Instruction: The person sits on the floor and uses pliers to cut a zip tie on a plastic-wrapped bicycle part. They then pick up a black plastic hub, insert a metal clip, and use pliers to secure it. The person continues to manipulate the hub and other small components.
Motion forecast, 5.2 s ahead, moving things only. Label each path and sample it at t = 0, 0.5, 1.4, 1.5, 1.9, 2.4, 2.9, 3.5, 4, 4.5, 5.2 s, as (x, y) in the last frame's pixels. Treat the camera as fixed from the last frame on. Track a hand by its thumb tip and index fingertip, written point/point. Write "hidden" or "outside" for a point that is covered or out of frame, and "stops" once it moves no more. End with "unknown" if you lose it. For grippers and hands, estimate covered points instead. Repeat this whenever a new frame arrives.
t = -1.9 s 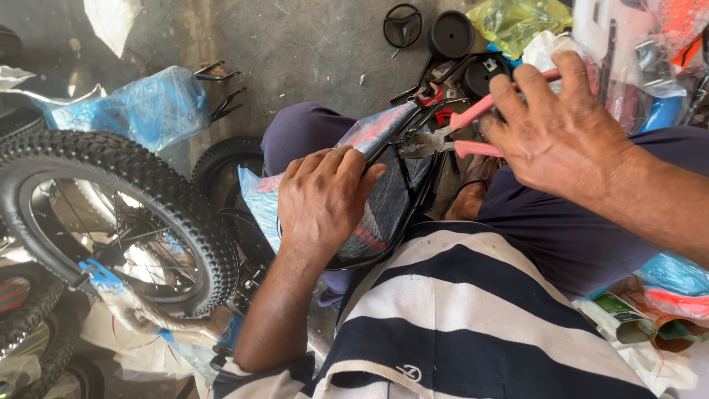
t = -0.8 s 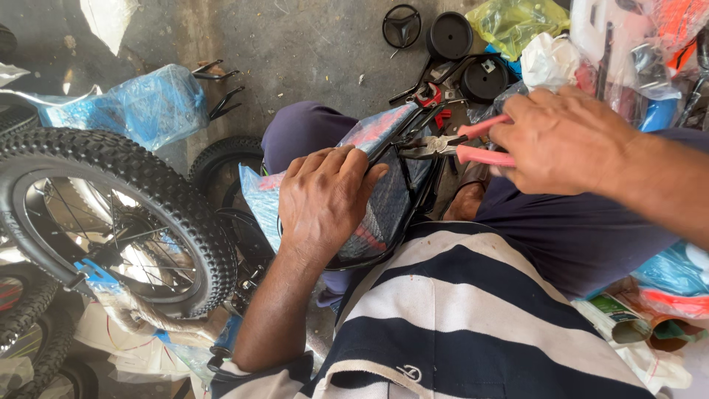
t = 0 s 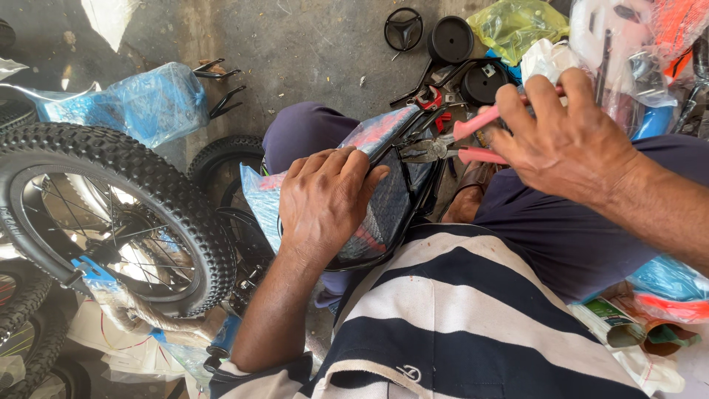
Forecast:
right hand: (488, 158)/(521, 120) (492, 181)/(517, 153) (497, 171)/(495, 142) (498, 150)/(515, 125) (490, 157)/(490, 111) (500, 171)/(481, 120) (497, 154)/(494, 104) (506, 140)/(491, 97) (497, 172)/(478, 120) (515, 140)/(490, 104) (514, 133)/(495, 101)

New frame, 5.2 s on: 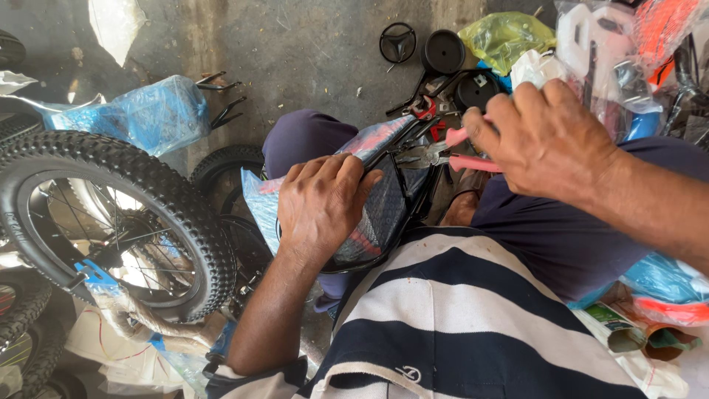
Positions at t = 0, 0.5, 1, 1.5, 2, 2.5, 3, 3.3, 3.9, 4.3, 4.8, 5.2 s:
pink-handled pliers: (450, 152) (453, 153) (452, 150) (453, 150) (478, 177) (463, 192) (463, 186) (466, 183) (461, 186) (467, 183) (457, 153) (457, 154)
right hand: (507, 139)/(489, 107) (494, 176)/(481, 129) (491, 152)/(493, 108) (510, 159)/(486, 109) (507, 196)/(507, 174) (515, 219)/(520, 205) (509, 191)/(514, 176) (501, 199)/(519, 196) (510, 189)/(492, 165) (517, 193)/(504, 168) (497, 155)/(498, 131) (509, 167)/(510, 153)

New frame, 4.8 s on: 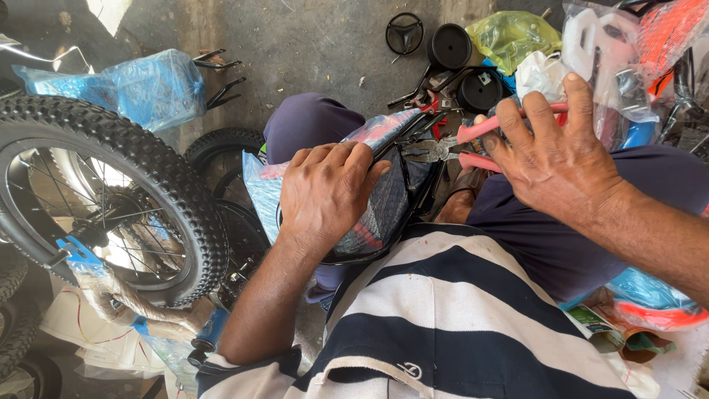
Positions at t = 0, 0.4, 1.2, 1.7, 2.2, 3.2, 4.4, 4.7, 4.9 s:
plastic-wrapped black bicycle carrier rack: (363, 186) (364, 185) (338, 152) (313, 121) (347, 172) (334, 179) stops
pink-handled pliers: (460, 147) (459, 148) (490, 100) (389, 170) hidden hidden hidden hidden hidden
small silver wrench: hidden hidden hidden (409, 148) (408, 142) (407, 116) stops
left hand: (387, 165)/(360, 165) (387, 165)/(361, 165) (318, 149)/(287, 143) (254, 128)/(232, 123) (312, 148)/(298, 138) (328, 155)/(294, 142) stops
right hand: (500, 151)/(502, 127) (510, 164)/(512, 150) (533, 150)/(514, 109) (391, 190)/(402, 188) (392, 158)/(398, 149) (419, 110)/(413, 105) (413, 124)/(423, 123) (408, 117)/(421, 110) (408, 126)/(413, 130)

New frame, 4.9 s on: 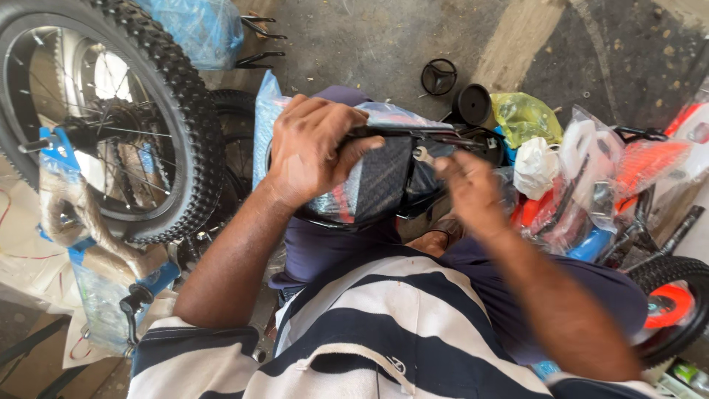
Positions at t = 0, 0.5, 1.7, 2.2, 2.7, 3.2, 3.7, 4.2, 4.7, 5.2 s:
small silver wrench: (433, 161) (436, 159) (432, 164) (432, 161) (435, 185) (424, 191) (422, 184) (421, 193) (426, 190) (419, 194)
right hand: (434, 164)/(434, 170) (441, 158)/(451, 159) (434, 169)/(432, 177) (434, 157)/(451, 162) (440, 185)/(451, 181) (434, 181)/(435, 182) (425, 184)/(439, 181) (439, 182)/(443, 185) (438, 188)/(448, 188) (426, 199)/(443, 196)

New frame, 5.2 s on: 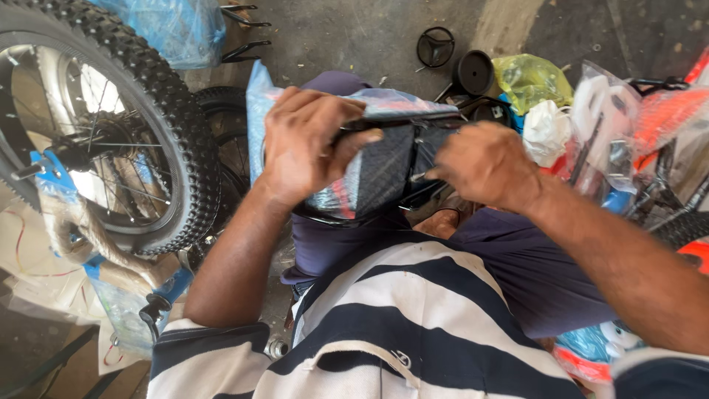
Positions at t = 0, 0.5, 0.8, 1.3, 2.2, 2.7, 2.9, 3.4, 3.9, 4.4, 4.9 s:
plastic-wrapped black bicycle carrier rack: (373, 160) (377, 163) (377, 158) (374, 166) (404, 168) (656, 160) (589, 144) (483, 190) (532, 231) (521, 223) (526, 228)
small silver wrench: (427, 175) (418, 184) (415, 183) (434, 170) (472, 132) hidden hidden hidden hidden hidden hidden
left hand: (383, 135)/(354, 118) (385, 140)/(358, 119) (384, 138)/(359, 119) (379, 136)/(354, 113) (368, 135)/(348, 111) (470, 139)/(441, 126) (473, 197)/(471, 170) (604, 103)/(607, 72) (628, 132)/(641, 115) (650, 131)/(624, 143) (680, 173)/(656, 167)
right hand: (433, 180)/(451, 175) (432, 175)/(441, 176) (429, 184)/(440, 184) (433, 163)/(445, 156) (483, 141)/(474, 145) (515, 150)/(476, 134) (579, 156)/(563, 122) (491, 191)/(513, 141) (482, 200)/(497, 144) (471, 188)/(486, 143) (474, 184)/(477, 160)

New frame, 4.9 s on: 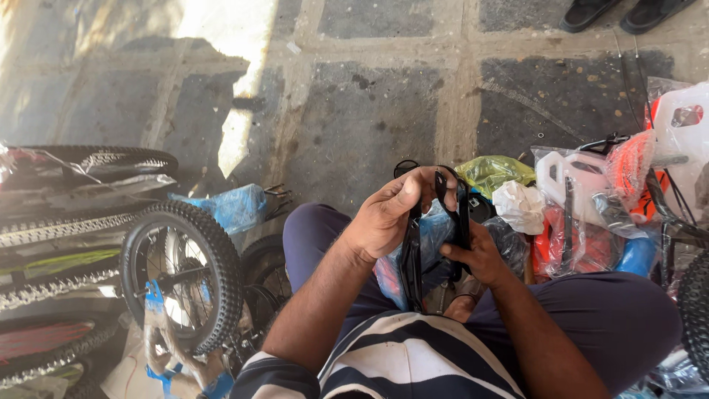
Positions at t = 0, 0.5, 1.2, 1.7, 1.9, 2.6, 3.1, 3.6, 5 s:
plastic-wrapped black bicycle carrier rack: (424, 253) (425, 243) (305, 139) (237, 188) (237, 210) stops
left hand: (411, 180)/(453, 184) (408, 176)/(426, 158) (251, 125)/(247, 119) (247, 212)/(229, 212) (272, 236)/(254, 238) (348, 160)/(352, 156) (385, 177)/(385, 176) (399, 180)/(396, 178) (430, 225)/(435, 222)
right hand: (443, 248)/(442, 230) (455, 226)/(455, 196) (492, 202)/(495, 197) (454, 263)/(462, 247) (447, 289)/(452, 269) (466, 252)/(472, 245) (449, 233)/(457, 227) (438, 227)/(442, 228) (445, 226)/(442, 219)

